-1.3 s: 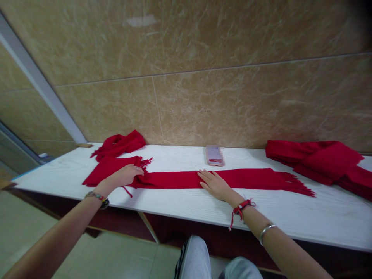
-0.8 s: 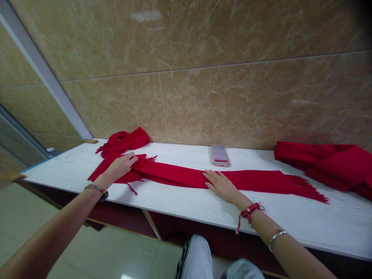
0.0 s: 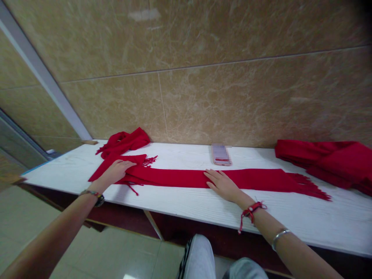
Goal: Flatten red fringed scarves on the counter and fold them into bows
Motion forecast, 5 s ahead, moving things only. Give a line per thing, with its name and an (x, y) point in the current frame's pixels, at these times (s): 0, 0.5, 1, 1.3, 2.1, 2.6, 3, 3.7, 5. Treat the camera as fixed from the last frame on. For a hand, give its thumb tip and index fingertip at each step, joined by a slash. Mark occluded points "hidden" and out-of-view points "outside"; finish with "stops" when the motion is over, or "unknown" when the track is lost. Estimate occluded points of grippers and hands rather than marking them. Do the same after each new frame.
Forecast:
long red fringed scarf: (181, 178) (188, 179) (194, 178) (188, 177) (193, 177) (191, 176) (192, 177) (196, 177) (193, 176)
left hand: (122, 169)/(135, 164) (177, 179)/(179, 169) (188, 182)/(190, 171) (179, 182)/(180, 172) (158, 180)/(161, 171) (157, 179)/(160, 171) (157, 179)/(160, 171) (178, 180)/(181, 171) (189, 172)/(188, 171)
right hand: (208, 183)/(204, 174) (208, 183)/(204, 174) (205, 182)/(199, 174) (202, 188)/(196, 177) (167, 181)/(166, 171) (232, 181)/(226, 172) (270, 182)/(261, 178) (229, 185)/(223, 176) (201, 188)/(197, 186)

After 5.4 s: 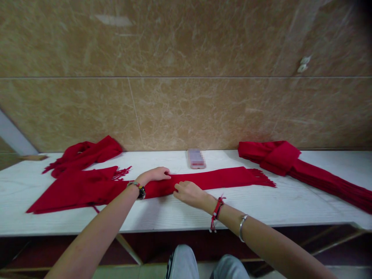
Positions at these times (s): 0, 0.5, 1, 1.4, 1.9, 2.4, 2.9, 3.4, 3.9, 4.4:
long red fringed scarf: (172, 184) (171, 180) (193, 155) (226, 159) (193, 174) (196, 175) (182, 176) (180, 179) (180, 178) (175, 181)
left hand: (170, 179)/(170, 179) (171, 174)/(173, 172) (199, 146)/(199, 143) (236, 148)/(238, 146) (239, 163)/(243, 159) (235, 179)/(235, 168) (200, 175)/(205, 177) (199, 183)/(207, 184) (202, 182)/(215, 178) (209, 191)/(213, 183)
right hand: (178, 195)/(177, 196) (176, 191)/(174, 191) (212, 162)/(206, 162) (255, 160)/(247, 159) (257, 175)/(252, 175) (256, 171)/(249, 168) (257, 176)/(249, 173) (259, 178)/(248, 174) (232, 174)/(228, 168) (232, 173)/(228, 166)

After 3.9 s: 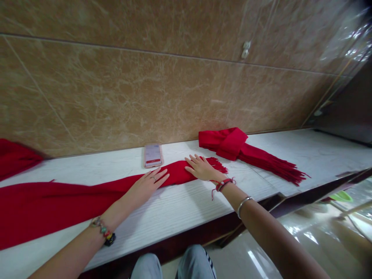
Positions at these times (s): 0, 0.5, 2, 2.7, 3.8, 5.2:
long red fringed scarf: (122, 188) (113, 194) (108, 200) (93, 204) (103, 205) (126, 194)
left hand: (152, 186)/(169, 178) (158, 197)/(165, 185) (95, 205)/(105, 187) unknown
right hand: (187, 170)/(184, 164) (186, 169)/(183, 161) (131, 203)/(128, 188) (143, 193)/(138, 192) (134, 210)/(127, 197) (177, 177)/(173, 171)

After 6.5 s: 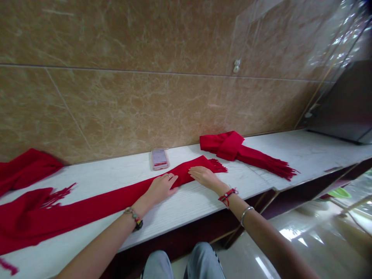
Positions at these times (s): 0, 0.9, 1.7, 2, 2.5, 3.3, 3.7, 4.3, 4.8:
long red fringed scarf: (128, 196) (131, 194) (129, 196) (126, 197) (124, 197) (121, 199) (113, 202) (122, 201) (109, 205)
left hand: (176, 188)/(177, 179) (177, 178)/(179, 178) (178, 187)/(183, 188) (177, 180)/(179, 169) (178, 186)/(174, 172) (172, 185)/(169, 172) (150, 198)/(149, 184) (108, 215)/(115, 202) (87, 224)/(92, 214)
right hand: (191, 176)/(186, 175) (192, 175)/(188, 175) (195, 178)/(190, 179) (189, 172)/(186, 165) (195, 170)/(192, 164) (179, 174)/(178, 165) (180, 174)/(179, 165) (150, 191)/(145, 185) (129, 207)/(127, 207)

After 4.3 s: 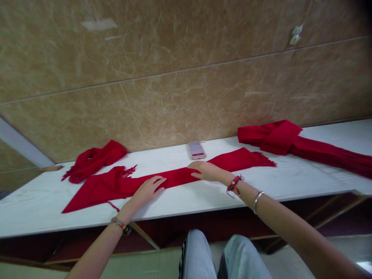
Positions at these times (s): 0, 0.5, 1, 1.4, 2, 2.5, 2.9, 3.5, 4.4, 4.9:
long red fringed scarf: (171, 178) (163, 180) (164, 180) (163, 181) (168, 180) (170, 179) (175, 179) (168, 180) (165, 180) (168, 177)
left hand: (163, 187)/(166, 179) (151, 190)/(152, 185) (135, 186)/(144, 184) (132, 195)/(142, 193) (161, 184)/(163, 175) (160, 185)/(154, 175) (164, 189)/(167, 180) (151, 186)/(147, 179) (164, 176)/(166, 175) (169, 172)/(173, 170)
right hand: (193, 173)/(188, 168) (178, 183)/(175, 183) (180, 182)/(179, 184) (182, 184)/(181, 185) (179, 188)/(172, 178) (188, 181)/(185, 170) (189, 180)/(186, 170) (188, 185)/(181, 177) (171, 188)/(165, 188) (173, 184)/(174, 186)

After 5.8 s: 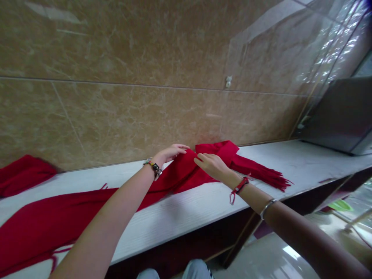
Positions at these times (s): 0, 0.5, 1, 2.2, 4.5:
long red fringed scarf: (174, 174) (136, 193) (130, 198) (125, 202) (94, 212)
left hand: (187, 154)/(190, 149) (193, 168)/(199, 163) (183, 184)/(182, 173) (171, 190)/(180, 182) outside
right hand: (199, 163)/(197, 164) (206, 174)/(203, 176) (207, 177)/(197, 174) (187, 175)/(186, 170) (121, 207)/(114, 204)

